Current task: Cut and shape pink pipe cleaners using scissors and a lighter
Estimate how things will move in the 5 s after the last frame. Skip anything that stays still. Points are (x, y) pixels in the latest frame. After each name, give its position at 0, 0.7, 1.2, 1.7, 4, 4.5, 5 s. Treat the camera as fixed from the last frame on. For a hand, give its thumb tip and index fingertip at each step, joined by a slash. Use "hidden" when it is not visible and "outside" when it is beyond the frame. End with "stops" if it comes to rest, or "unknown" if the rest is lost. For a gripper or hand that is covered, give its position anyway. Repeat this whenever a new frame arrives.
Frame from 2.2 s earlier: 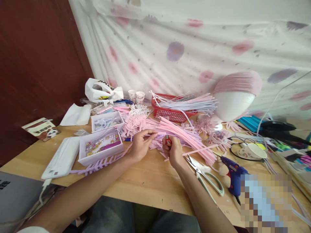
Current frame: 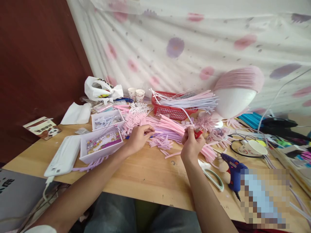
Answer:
red lighter: (198, 135) (192, 132) (176, 158) (234, 141) (175, 145) stops
pink pipe cleaner stem: (150, 131) (138, 148) (138, 147) (144, 135) (157, 140) stops
long pink pipe cleaner: (177, 153) (177, 153) (194, 149) (201, 156) (171, 171) (170, 169) (170, 168)
left hand: (154, 134)/(156, 133) (147, 130)/(149, 132) (145, 125)/(147, 130) (152, 124)/(155, 128) (165, 139)/(161, 138) (165, 137)/(160, 139) (164, 137)/(160, 137)
right hand: (190, 126)/(187, 133) (182, 128)/(182, 135) (182, 156)/(178, 158) (194, 137)/(197, 138) (162, 143)/(161, 147) unknown

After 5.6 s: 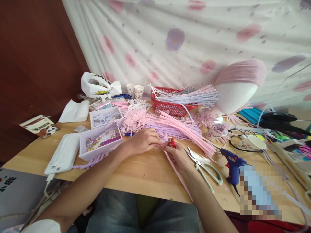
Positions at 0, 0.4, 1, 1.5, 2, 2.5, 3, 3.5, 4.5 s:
red lighter: (172, 143) (195, 160) (177, 165) (177, 165) (177, 165) (177, 165) (177, 165) (177, 165) (180, 137)
scissors with pale handles: (202, 166) (202, 166) (198, 163) (210, 170) (172, 157) (173, 158) (184, 165) (196, 161) (203, 164)
pink pipe cleaner stem: (158, 142) (135, 147) (150, 133) (150, 133) (154, 141) (155, 143) (155, 138) (154, 133) (154, 130)
long pink pipe cleaner: (178, 173) (181, 150) (185, 122) (187, 124) (192, 135) (194, 137) (189, 131) stops
left hand: (161, 145)/(163, 147) (153, 128)/(154, 129) (161, 133)/(160, 135) (165, 134)/(162, 134) (169, 142)/(167, 142) (170, 146)/(169, 147) (168, 141)/(166, 140) (160, 131)/(160, 129) (162, 131)/(159, 129)
right hand: (160, 145)/(163, 148) (191, 158)/(191, 157) (203, 171)/(201, 161) (200, 174)/(198, 157) (161, 158)/(163, 150) (166, 158)/(163, 152) (175, 161)/(176, 157) (200, 165)/(200, 166) (168, 135)/(169, 133)

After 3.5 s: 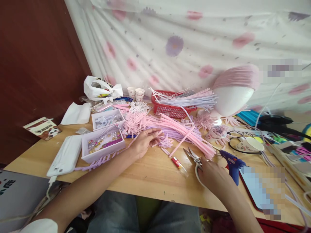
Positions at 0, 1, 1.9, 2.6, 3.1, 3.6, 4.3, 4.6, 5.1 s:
red lighter: (179, 166) (181, 138) (166, 136) (170, 133) (170, 134) (170, 136) (172, 135) (178, 133) (177, 132)
scissors with pale handles: (197, 162) (204, 164) stops
pink pipe cleaner stem: (155, 135) (156, 131) (154, 127) (159, 129) stops
left hand: (161, 133)/(161, 131) (163, 133)/(160, 131) (158, 128)/(156, 127) (161, 131)/(158, 129) stops
right hand: (201, 166)/(201, 167) (170, 136)/(170, 134) (169, 126)/(164, 130) (170, 131)/(169, 139) (170, 130)/(170, 139) (170, 128)/(170, 139) (172, 128)/(170, 138) (168, 129)/(167, 130) (167, 129)/(166, 132)

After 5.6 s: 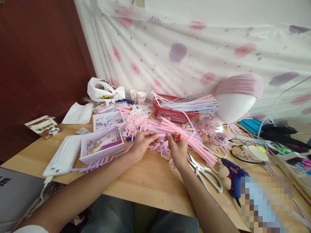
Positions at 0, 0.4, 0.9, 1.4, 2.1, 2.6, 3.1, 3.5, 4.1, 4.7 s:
red lighter: (177, 138) (176, 138) (173, 140) (174, 140) (168, 142) (169, 144) (172, 142) (177, 140) (179, 139) (176, 139)
right hand: (168, 133)/(166, 140) (164, 135)/(164, 137) (162, 137)/(162, 136) (173, 132)/(167, 139) (169, 135)/(167, 146) (168, 137)/(166, 146) (172, 134)/(167, 142) (168, 135)/(166, 140) stops

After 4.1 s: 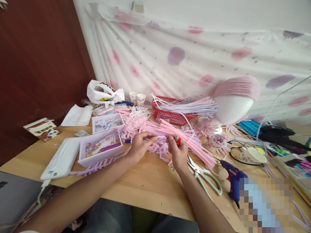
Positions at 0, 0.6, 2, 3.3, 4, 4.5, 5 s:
red lighter: (178, 141) (175, 141) (171, 153) hidden hidden hidden hidden
pink pipe cleaner stem: (157, 136) (157, 137) (155, 145) (154, 136) (152, 135) (153, 137) (153, 138)
short pink pipe cleaner: hidden hidden (163, 148) (162, 158) (162, 161) (164, 162) (168, 163)
left hand: (159, 138)/(158, 137) (160, 139)/(159, 138) (157, 148)/(160, 149) (160, 138)/(158, 135) (160, 137)/(158, 132) (160, 139)/(158, 135) (157, 143)/(162, 134)
right hand: (168, 136)/(166, 141) (166, 137)/(166, 144) (163, 151)/(168, 160) (162, 146)/(163, 143) (158, 150)/(159, 148) (159, 147)/(157, 152) (162, 149)/(161, 153)

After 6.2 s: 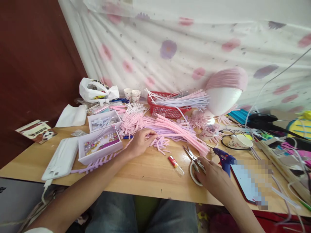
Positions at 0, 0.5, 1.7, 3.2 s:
scissors with pale handles: (196, 163) (191, 172) (159, 152) (193, 156)
left hand: (156, 137)/(157, 137) (155, 135)/(156, 137) (158, 142)/(160, 145) (161, 136)/(157, 134)
right hand: (198, 170)/(195, 163) (189, 180)/(185, 161) (155, 153)/(155, 150) (158, 136)/(157, 138)

